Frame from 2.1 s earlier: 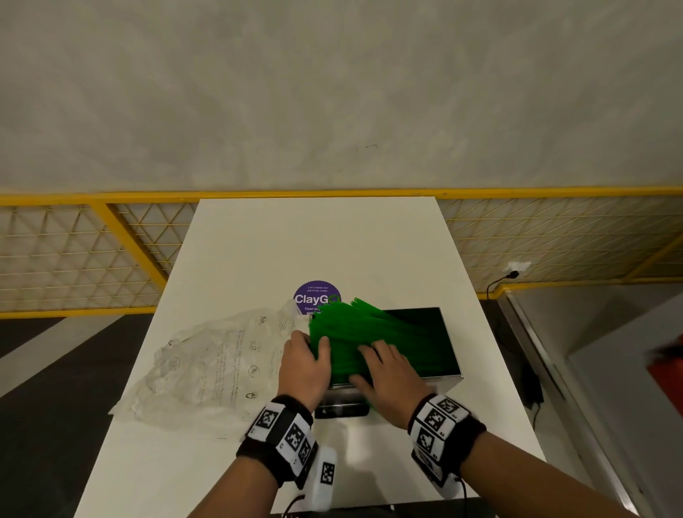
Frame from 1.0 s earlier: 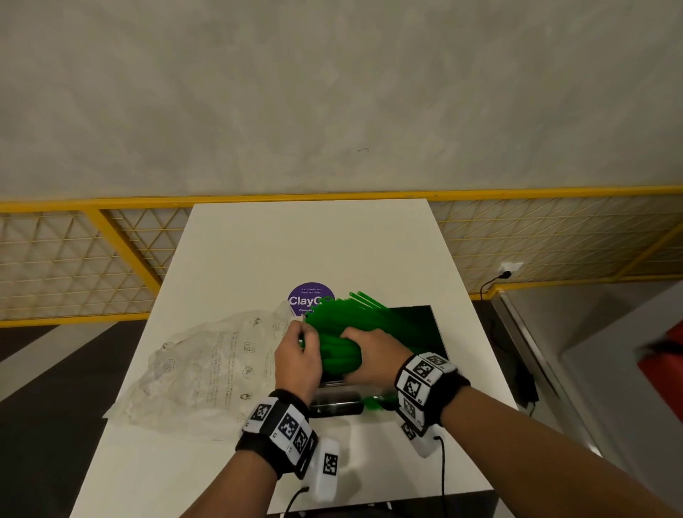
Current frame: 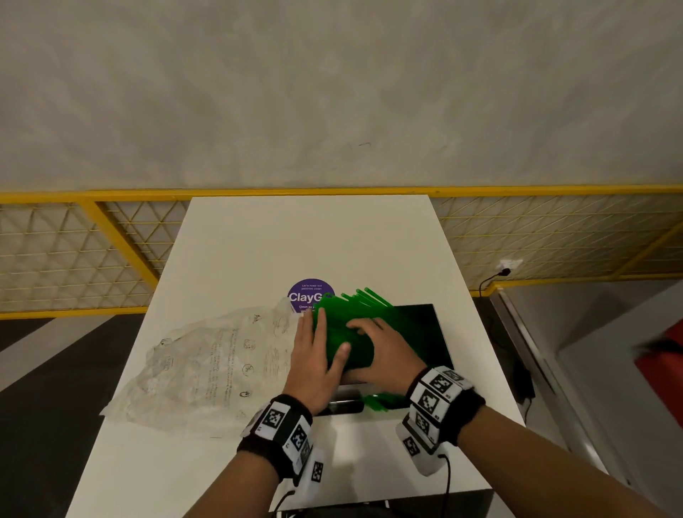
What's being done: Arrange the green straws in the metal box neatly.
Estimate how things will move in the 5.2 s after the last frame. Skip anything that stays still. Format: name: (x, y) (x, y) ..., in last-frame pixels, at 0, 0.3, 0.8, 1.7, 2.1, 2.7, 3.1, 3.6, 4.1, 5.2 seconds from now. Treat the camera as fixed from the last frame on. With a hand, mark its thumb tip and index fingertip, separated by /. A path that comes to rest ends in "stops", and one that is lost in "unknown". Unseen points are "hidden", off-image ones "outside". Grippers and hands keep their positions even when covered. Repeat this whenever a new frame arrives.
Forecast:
large bundle of green straws: (359, 329) (355, 335) (357, 340) (354, 341) (355, 343) (363, 332) (365, 334) (361, 330) (362, 328) (378, 342)
left hand: (347, 345)/(320, 306) (314, 305)/(296, 285) (341, 318)/(321, 296) (326, 320)/(321, 297) (292, 312)/(286, 293) (322, 329)/(310, 310) (319, 329)/(315, 314) (329, 329)/(330, 333) (317, 336)/(323, 334) (348, 322)/(335, 291)
right hand: (340, 374)/(344, 326) (368, 343)/(381, 298) (380, 368)/(376, 314) (374, 365)/(360, 313) (380, 353)/(380, 317) (322, 388)/(336, 353) (317, 387)/(327, 352) (326, 375)/(327, 344) (327, 372)/(327, 336) (383, 417)/(380, 411)

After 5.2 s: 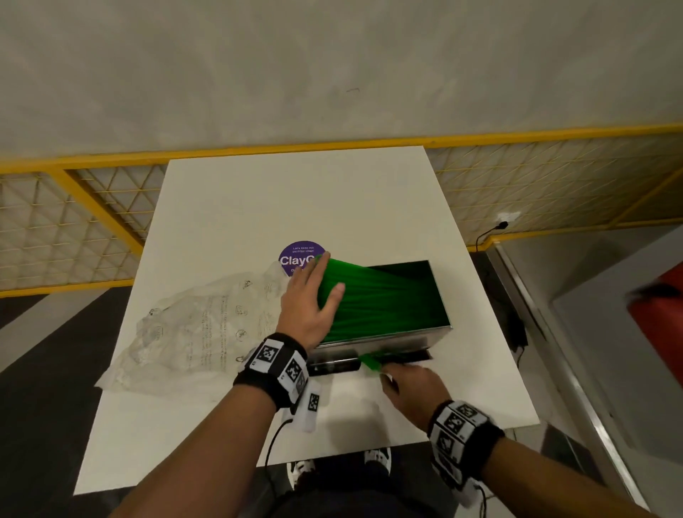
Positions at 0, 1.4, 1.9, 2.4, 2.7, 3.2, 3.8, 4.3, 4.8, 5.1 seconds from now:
large bundle of green straws: (371, 302) (372, 302) (359, 310) (350, 308) (357, 303) (352, 300) (345, 301) (344, 301) (348, 302) (361, 303)
small bunch of green straws: (372, 363) (410, 384) (389, 295) (357, 283) (363, 281) hidden hidden hidden hidden hidden
left hand: (339, 283)/(325, 252) (342, 299)/(332, 269) (303, 265)/(301, 244) (294, 266)/(296, 240) (336, 301)/(320, 255) (331, 284)/(303, 263) (290, 275)/(290, 256) (319, 275)/(295, 252) (332, 290)/(297, 250) (348, 330)/(351, 265)
right hand: (380, 374)/(377, 368) (457, 409)/(457, 404) (441, 335)/(443, 332) (392, 314)/(398, 308) (385, 312)/(408, 311) (384, 314)/(377, 275) (370, 296)/(372, 276) (358, 313)/(359, 270) (359, 310)/(356, 274) (388, 329)/(377, 272)

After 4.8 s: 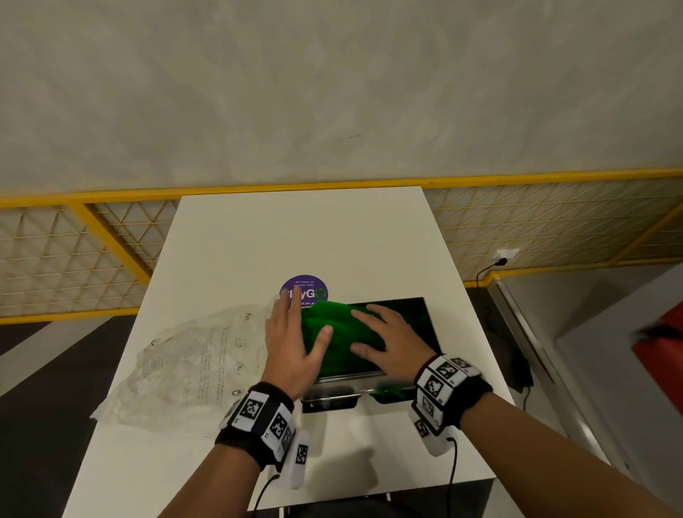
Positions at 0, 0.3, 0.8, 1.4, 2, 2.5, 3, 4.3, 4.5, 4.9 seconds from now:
large bundle of green straws: (344, 337) (358, 338) (356, 338) (353, 336) (350, 340) (352, 334) (353, 340) (346, 336) stops
single green straw: hidden hidden hidden hidden hidden (293, 323) (300, 294) hidden hidden hidden
left hand: (328, 325)/(296, 285) (343, 365)/(348, 301) (324, 368)/(322, 309) (327, 353)/(320, 312) (332, 330)/(298, 289) (281, 317)/(284, 322) (240, 266)/(246, 272) (340, 357)/(304, 330) (336, 358)/(308, 343) (337, 357)/(310, 314)
right hand: (355, 345)/(353, 310) (384, 365)/(374, 307) (379, 367)/(370, 315) (380, 362)/(370, 321) (373, 360)/(373, 304) (338, 362)/(336, 328) (376, 353)/(385, 317) (369, 370)/(359, 340) (365, 373)/(364, 359) (371, 362)/(360, 338)

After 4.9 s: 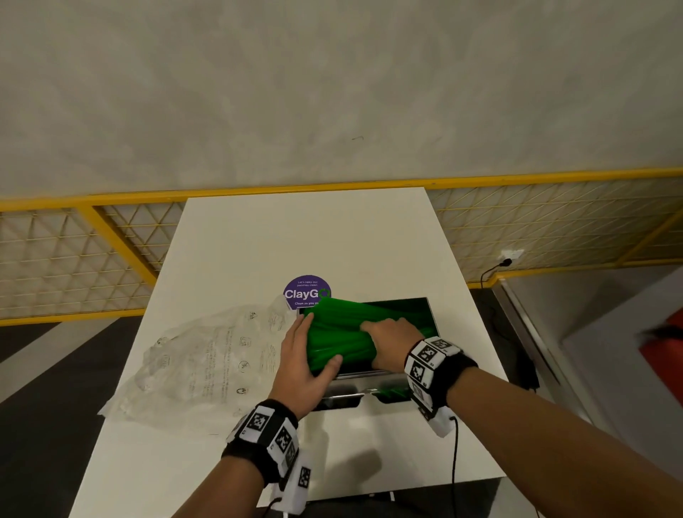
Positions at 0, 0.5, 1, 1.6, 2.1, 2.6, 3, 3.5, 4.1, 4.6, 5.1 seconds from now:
large bundle of green straws: (346, 333) (350, 335) (351, 336) (363, 338) (366, 339) (374, 340) (374, 340) (366, 339) stops
single green straw: hidden hidden hidden hidden (379, 417) (368, 434) (368, 438) (411, 330) hidden hidden hidden
left hand: (340, 355)/(313, 313) (337, 340)/(302, 305) (334, 356)/(324, 324) (349, 327)/(341, 293) (335, 362)/(335, 305) (334, 356)/(336, 306) (330, 350)/(331, 313) (345, 305)/(336, 309) (338, 352)/(348, 305) (328, 364)/(342, 307) (333, 361)/(338, 312)
right hand: (374, 361)/(362, 337) (361, 361)/(357, 323) (362, 356)/(363, 328) (386, 354)/(381, 307) (398, 359)/(379, 315) (386, 441)/(382, 425) (385, 428)/(380, 421) (411, 333)/(409, 329) (384, 354)/(372, 316) (382, 365)/(372, 314) (388, 353)/(375, 311)

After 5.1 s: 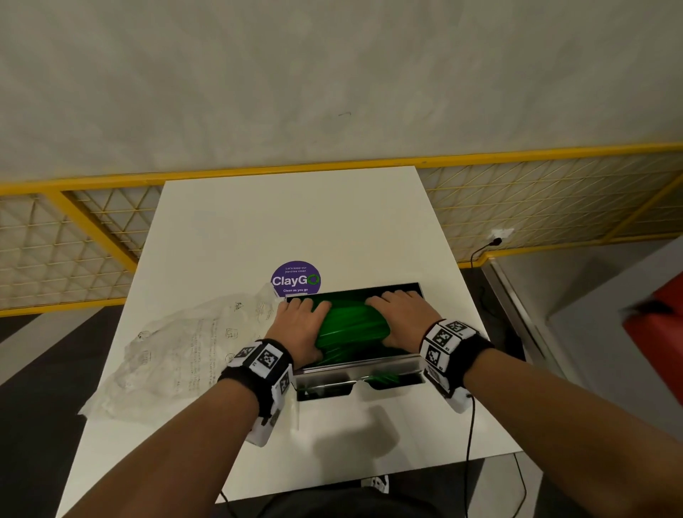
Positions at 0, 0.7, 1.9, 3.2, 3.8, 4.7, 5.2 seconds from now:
left hand: (323, 351)/(327, 300) (323, 355)/(324, 294) (332, 313)/(332, 300) (320, 346)/(324, 312) (332, 344)/(331, 297) (333, 348)/(343, 300) (326, 347)/(328, 309)
right hand: (380, 340)/(365, 297) (392, 342)/(370, 297) (386, 326)/(381, 313) (379, 350)/(371, 313) (375, 339)/(369, 299) (373, 361)/(359, 307) (371, 344)/(363, 309)

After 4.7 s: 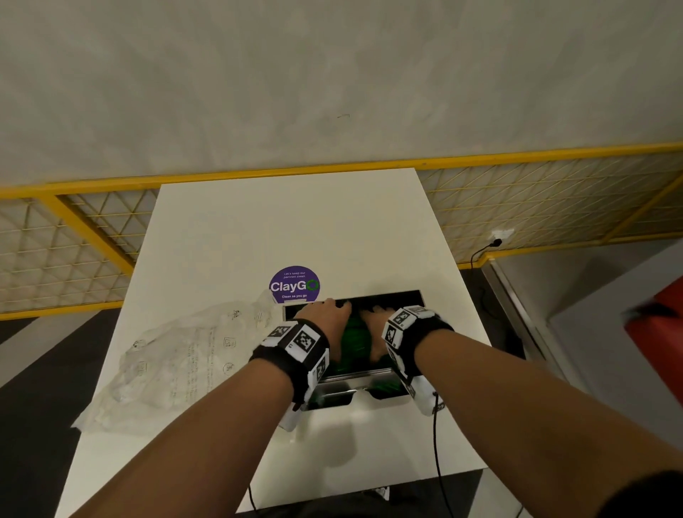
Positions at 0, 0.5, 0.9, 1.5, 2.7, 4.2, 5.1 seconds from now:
left hand: (333, 358)/(342, 308) (325, 357)/(328, 318) (347, 369)/(340, 314) (330, 347)/(329, 334) (316, 373)/(329, 318) (325, 351)/(321, 323) (307, 319)/(323, 312)
right hand: (373, 370)/(359, 314) (372, 353)/(363, 317) (361, 362)/(360, 322) (377, 352)/(372, 351) (382, 347)/(376, 304) (389, 346)/(369, 330) (378, 330)/(373, 304)

